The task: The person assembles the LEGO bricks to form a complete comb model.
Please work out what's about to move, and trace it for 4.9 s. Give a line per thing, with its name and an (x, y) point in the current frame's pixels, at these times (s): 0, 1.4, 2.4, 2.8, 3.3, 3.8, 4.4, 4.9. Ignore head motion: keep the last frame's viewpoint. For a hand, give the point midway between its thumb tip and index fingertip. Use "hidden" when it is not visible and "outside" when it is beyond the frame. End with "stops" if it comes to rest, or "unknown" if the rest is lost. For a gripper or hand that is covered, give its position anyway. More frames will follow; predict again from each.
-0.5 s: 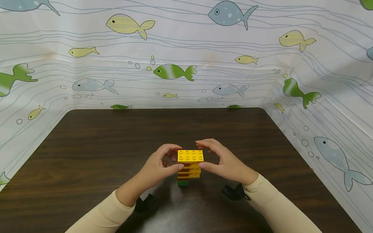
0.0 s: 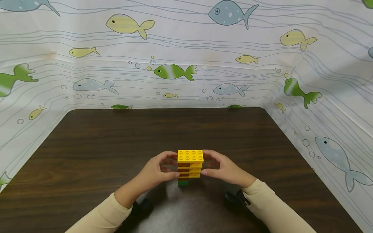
yellow, orange and green LEGO comb model: (188, 168) (189, 162) (185, 149) stops
left hand: (175, 166) (178, 167) (177, 153) (178, 149) (178, 148) (178, 146) stops
right hand: (196, 163) (192, 164) (192, 149) (193, 146) (193, 146) stops

